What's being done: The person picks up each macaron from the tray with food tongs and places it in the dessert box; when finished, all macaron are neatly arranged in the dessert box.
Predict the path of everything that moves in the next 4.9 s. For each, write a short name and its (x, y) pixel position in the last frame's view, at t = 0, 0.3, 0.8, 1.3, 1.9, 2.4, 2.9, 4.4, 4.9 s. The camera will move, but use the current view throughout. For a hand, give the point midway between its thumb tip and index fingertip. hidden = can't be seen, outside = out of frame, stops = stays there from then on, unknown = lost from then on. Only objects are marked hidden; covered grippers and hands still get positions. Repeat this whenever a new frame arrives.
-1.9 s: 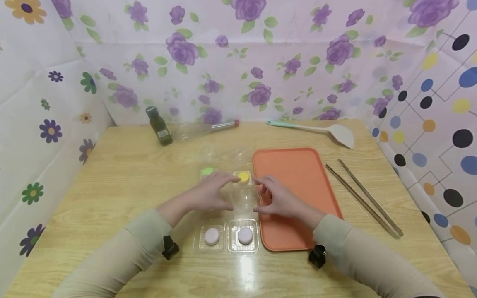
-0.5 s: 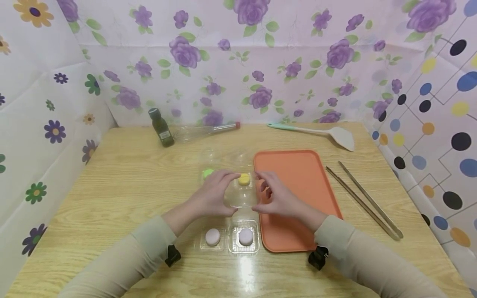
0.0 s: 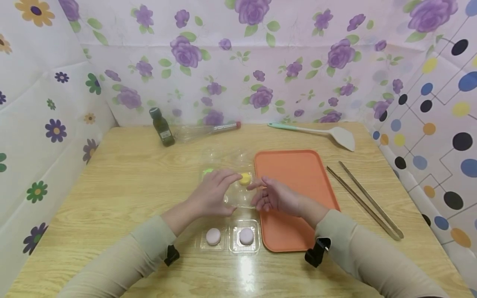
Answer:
clear plastic dessert box lid: (241, 195) (241, 195) (242, 196) (244, 200) (245, 217) (245, 234) stops
left hand: (235, 191) (236, 192) (237, 195) (238, 197) (237, 215) (236, 231) (239, 232) (218, 201) (205, 198)
right hand: (250, 182) (249, 184) (249, 185) (249, 196) (249, 214) (248, 230) (250, 232) (236, 200) (223, 198)

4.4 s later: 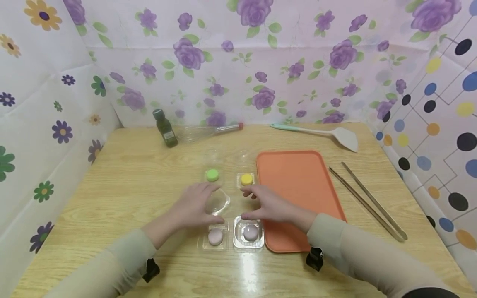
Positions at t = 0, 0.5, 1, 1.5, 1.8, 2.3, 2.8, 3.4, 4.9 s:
left hand: (220, 201) (207, 199) (209, 200) (214, 199) (216, 196) (215, 196) (211, 192) (211, 190) (213, 194)
right hand: (238, 200) (225, 199) (222, 198) (223, 197) (221, 195) (220, 193) (222, 190) (224, 181) (220, 193)

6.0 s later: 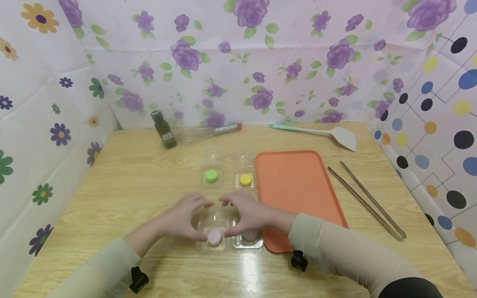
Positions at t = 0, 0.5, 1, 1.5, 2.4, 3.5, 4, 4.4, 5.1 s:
clear plastic dessert box lid: (214, 221) (212, 234) stops
left hand: (209, 219) (205, 232) (207, 232) (207, 231) (211, 210) (234, 159) (237, 155) (234, 155) (237, 151)
right hand: (219, 214) (216, 230) (216, 231) (216, 229) (230, 198) (255, 158) (251, 155) (249, 155) (247, 151)

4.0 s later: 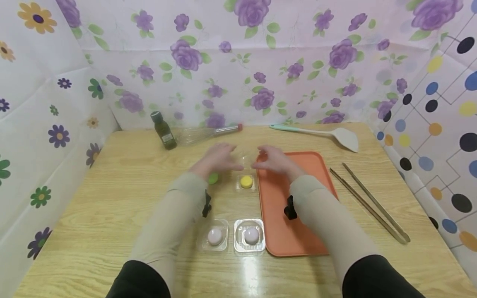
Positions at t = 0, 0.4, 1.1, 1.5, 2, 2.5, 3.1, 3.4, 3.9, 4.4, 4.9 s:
clear plastic dessert box lid: (245, 160) (245, 159) (245, 154) (245, 154) (249, 158) (251, 154) (246, 157) (246, 158) (246, 160) (247, 161) (248, 169)
left hand: (237, 156) (235, 156) (238, 152) (240, 152) (243, 157) (242, 155) (242, 155) (244, 155) (245, 157) (242, 157) (241, 167)
right hand: (252, 156) (250, 156) (248, 152) (250, 152) (253, 158) (257, 151) (258, 143) (255, 144) (252, 147) (251, 159) (250, 168)

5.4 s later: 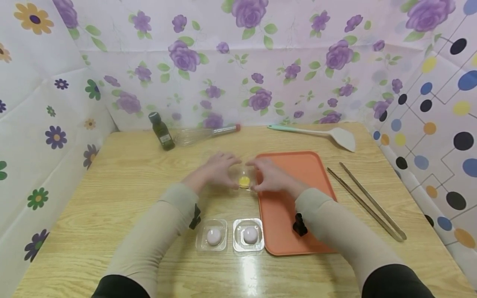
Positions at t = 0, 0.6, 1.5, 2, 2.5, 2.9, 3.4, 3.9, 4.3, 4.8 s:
left hand: (238, 172) (238, 176) (238, 176) (227, 167) (210, 173) (206, 169) (202, 157) (204, 155) (207, 153) (209, 157)
right hand: (246, 175) (245, 179) (246, 177) (245, 171) (234, 166) (230, 164) (219, 161) (220, 154) (222, 152) (224, 154)

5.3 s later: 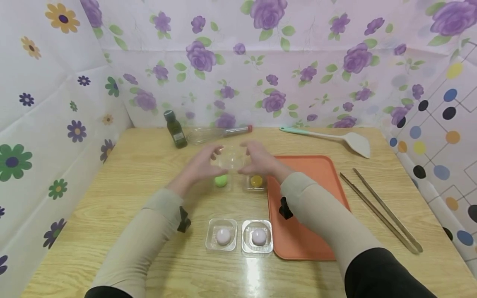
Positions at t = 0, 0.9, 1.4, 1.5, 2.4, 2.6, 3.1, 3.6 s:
clear plastic dessert box lid: (232, 158) (226, 157) (227, 158) (227, 158) (227, 162) (228, 164) (224, 174) (221, 178)
left hand: (223, 158) (223, 154) (226, 155) (226, 156) (225, 153) (224, 159) (220, 171) (217, 176)
right hand: (237, 158) (234, 151) (235, 149) (236, 150) (233, 164) (232, 165) (228, 172) (225, 177)

